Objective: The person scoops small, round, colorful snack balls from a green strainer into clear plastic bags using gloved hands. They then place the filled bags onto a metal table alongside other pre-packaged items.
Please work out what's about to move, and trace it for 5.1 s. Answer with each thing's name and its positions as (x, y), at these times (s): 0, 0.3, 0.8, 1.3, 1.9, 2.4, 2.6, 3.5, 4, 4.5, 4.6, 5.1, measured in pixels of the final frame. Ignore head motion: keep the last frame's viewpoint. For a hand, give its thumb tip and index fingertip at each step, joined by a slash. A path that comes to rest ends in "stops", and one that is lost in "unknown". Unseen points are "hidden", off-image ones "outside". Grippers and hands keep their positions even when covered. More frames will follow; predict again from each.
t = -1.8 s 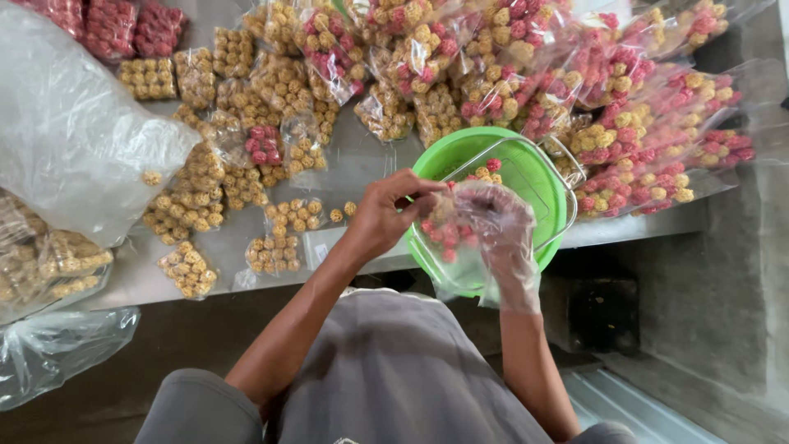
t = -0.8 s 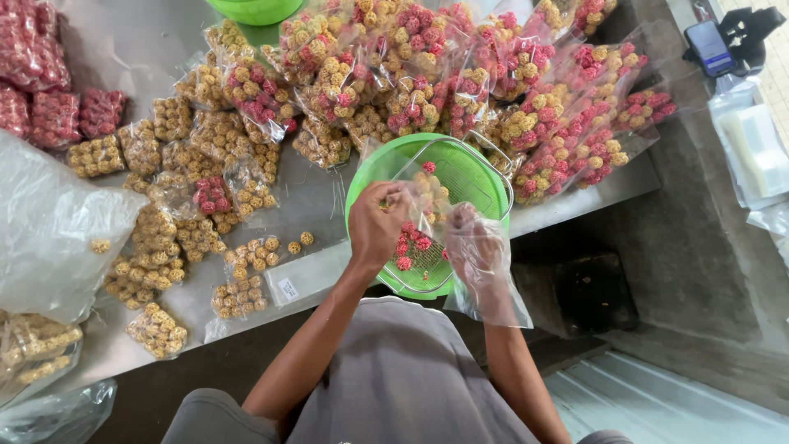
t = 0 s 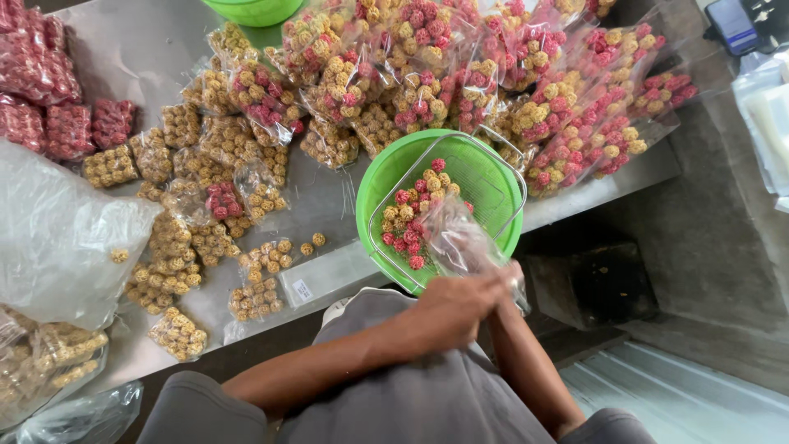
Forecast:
clear plastic bag for mixed snack balls: (475, 296) (410, 234) (404, 229) (411, 223) (411, 222) (399, 221) (398, 220) (399, 224) (395, 228) (409, 229) (415, 230) (383, 210)
left hand: (471, 312)/(512, 276) (381, 252)/(389, 199) (373, 258)/(384, 202) (395, 254)/(387, 192) (398, 245)/(395, 189) (373, 241)/(364, 194) (372, 241)/(364, 197) (372, 249)/(364, 201) (368, 253)/(359, 206) (394, 259)/(389, 199) (400, 264)/(394, 203) (372, 236)/(360, 176)
right hand: (419, 231)/(423, 220) (465, 207)/(458, 194) (411, 240)/(406, 211) (432, 206)/(431, 199) (407, 228)/(402, 194) (441, 228)/(441, 232) (437, 224)/(438, 226) (451, 254)/(454, 232) (410, 260)/(423, 238) (452, 224)/(449, 206) (438, 219)/(444, 198) (397, 226)/(398, 211)

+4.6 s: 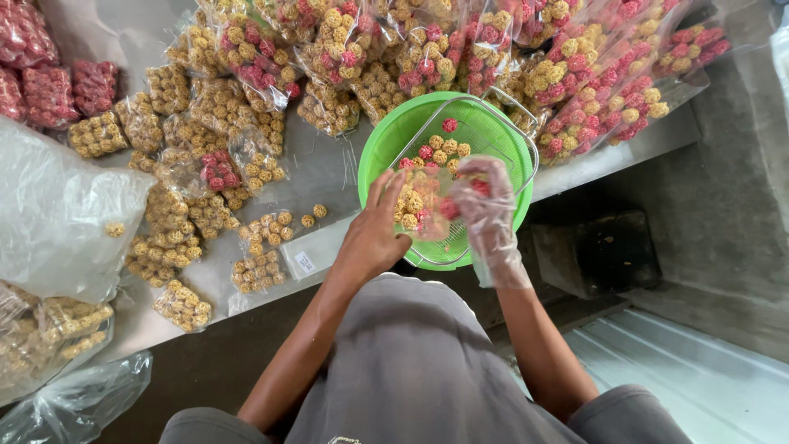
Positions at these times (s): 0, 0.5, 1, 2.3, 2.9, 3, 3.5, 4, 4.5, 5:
clear plastic bag for mixed snack balls: (419, 206) (384, 186) (400, 197) (401, 189) (406, 190) (402, 195) (401, 189) (416, 190) (400, 187) (403, 188)
left hand: (404, 242)/(397, 176) (373, 215)/(359, 148) (389, 218)/(378, 157) (386, 225)/(371, 172) (395, 218)/(380, 163) (397, 222)/(381, 165) (396, 228)/(376, 172) (410, 216)/(397, 160) (385, 218)/(370, 164) (400, 227)/(364, 161)
right hand: (444, 194)/(452, 171) (400, 200)/(402, 183) (409, 220)/(413, 189) (432, 163)/(429, 140) (425, 152)/(417, 130) (404, 191)/(401, 160) (422, 199)/(425, 169) (442, 176)/(431, 147) (420, 200)/(444, 165) (424, 236)/(422, 225)

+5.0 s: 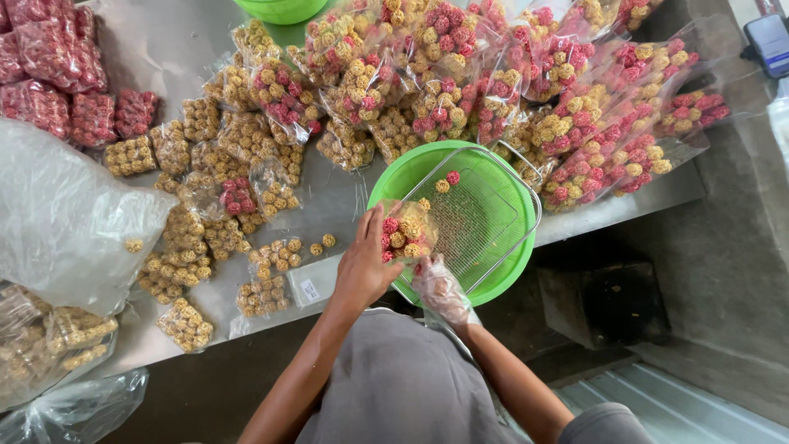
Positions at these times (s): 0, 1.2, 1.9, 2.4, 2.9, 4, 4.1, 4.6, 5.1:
clear plastic bag for mixed snack balls: (408, 231) (422, 228) (436, 237) (417, 240) (392, 234) (408, 225) (407, 224) (388, 208) (424, 226)
left hand: (402, 267)/(375, 202) (398, 256)/(401, 203) (424, 264)/(428, 204) (399, 263)/(397, 208) (372, 240)/(365, 191) (384, 235)/(387, 186) (381, 233)/(379, 185) (374, 224)/(367, 170) (403, 247)/(406, 187)
right hand: (424, 276)/(423, 265) (394, 259)/(397, 233) (465, 227)/(471, 206) (437, 192)/(449, 172) (421, 283)/(420, 263) (445, 220)/(441, 220) (429, 253)/(427, 252) (400, 251)/(397, 237) (434, 221)/(429, 206)

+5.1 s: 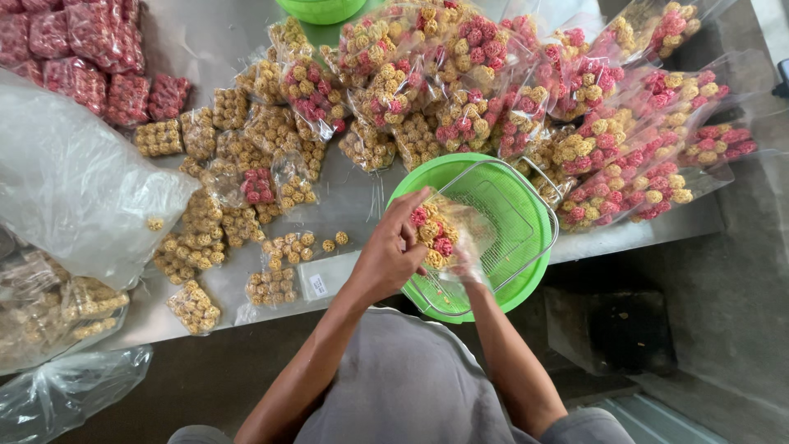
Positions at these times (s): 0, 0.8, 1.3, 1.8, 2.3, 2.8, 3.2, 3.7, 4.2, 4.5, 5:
clear plastic bag for mixed snack balls: (438, 233) (430, 250) (341, 179) (342, 164) stops
small packet of red snack balls: (258, 186) (258, 186) (258, 186) (258, 186) (248, 188) (249, 166) (434, 242) (448, 271) (460, 266) (461, 274) (456, 295)
small packet of tan snack balls: (295, 187) (295, 187) (295, 187) (295, 187) (279, 178) (259, 158) (433, 267) (450, 257) (463, 247) (470, 255) (460, 287)
left hand: (419, 249)/(427, 192) (406, 264)/(422, 227) (337, 174)/(337, 158) (280, 180)/(267, 186) (255, 179)/(262, 181) (245, 168)/(247, 175) (421, 226)/(426, 228) (441, 236)/(454, 262) (450, 267)/(453, 269) (454, 290)/(452, 287) (446, 308)/(447, 307)
right hand: (447, 229)/(443, 215) (439, 242)/(451, 219) (464, 252)/(463, 241) (431, 259)/(436, 254) (397, 256)/(406, 249) (382, 255)/(392, 243) (438, 261)/(439, 246) (461, 275)/(462, 264) (472, 264)/(481, 260) (461, 279)/(455, 281) (451, 271)/(450, 272)

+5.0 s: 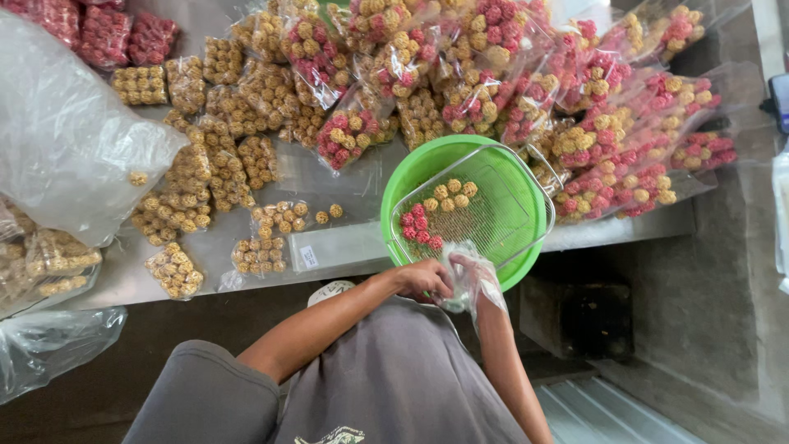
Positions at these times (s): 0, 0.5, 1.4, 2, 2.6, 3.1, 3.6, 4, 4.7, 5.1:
small packet of red snack balls: (459, 281) (389, 279) hidden hidden hidden hidden hidden hidden hidden hidden
small packet of tan snack balls: (462, 274) (394, 283) hidden hidden hidden hidden hidden hidden hidden hidden
large translucent white plastic bag: (68, 130) (68, 130) (68, 130) (98, 118) (36, 121) (51, 125) stops
rectangular packet of tan snack balls: (139, 84) (139, 84) (139, 84) (139, 84) (139, 84) (181, 101) (187, 84) (193, 60) (225, 62) (286, 137)
rectangular packet of red snack balls: (152, 38) (152, 38) (152, 38) (152, 38) (152, 38) (152, 38) (152, 38) (181, 31) (166, 10) (221, 83)
left hand: (450, 294)/(450, 293) (404, 251)/(408, 253) outside (2, 32)/(3, 15) outside (187, 82)/(188, 93) (176, 74)/(184, 83) (178, 50)/(186, 63) (204, 69)/(191, 50) (241, 145)/(234, 120)
right hand: (459, 257)/(456, 258) (408, 234)/(409, 225) (201, 164)/(217, 160) (255, 188)/(265, 186) (276, 169)/(287, 168) (334, 200)/(345, 205) (347, 200)/(355, 203) (346, 188)/(355, 191) (320, 124)/(332, 126) (271, 153)/(289, 127)

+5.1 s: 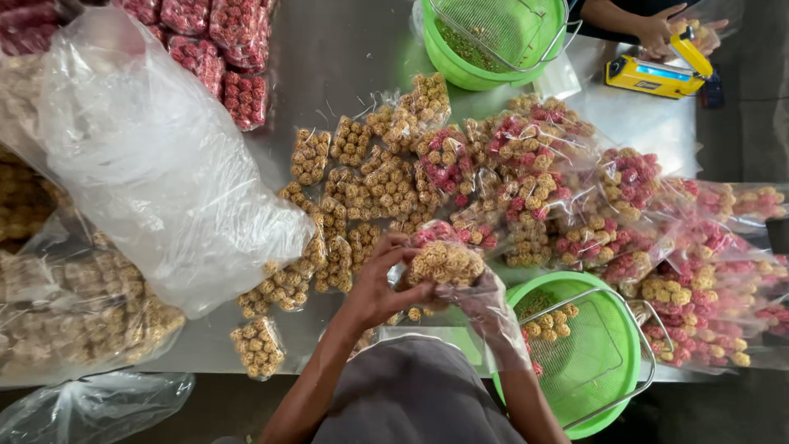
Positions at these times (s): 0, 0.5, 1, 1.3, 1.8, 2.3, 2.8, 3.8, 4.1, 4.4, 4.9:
rectangular packet of tan snack balls: (445, 264) (456, 322) (453, 327) (454, 335) (489, 360) (545, 386) (565, 366) (557, 346) (570, 354) (563, 356) (563, 357)
rectangular packet of red snack balls: (435, 237) (448, 295) (467, 313) (463, 317) (475, 395) (543, 420) (564, 413) (610, 415) (583, 397) (595, 407) (606, 406)
left hand: (429, 288)/(420, 257) (430, 282)/(437, 278) (470, 341)/(465, 316) (391, 260)/(382, 248) (491, 365)/(483, 362) (545, 378)/(531, 375) (558, 362)/(515, 341) (555, 352)/(537, 354) (565, 370)/(554, 366) (555, 377)/(544, 365) (543, 376)/(540, 374)
right hand: (445, 292)/(448, 255) (461, 344)/(465, 291) (454, 353)/(460, 299) (453, 365)/(467, 310) (507, 370)/(498, 351) (568, 394)/(555, 382) (585, 388)/(576, 376) (594, 395)/(576, 383) (578, 376)/(571, 370) (598, 376)/(580, 373) (594, 389)/(592, 388)

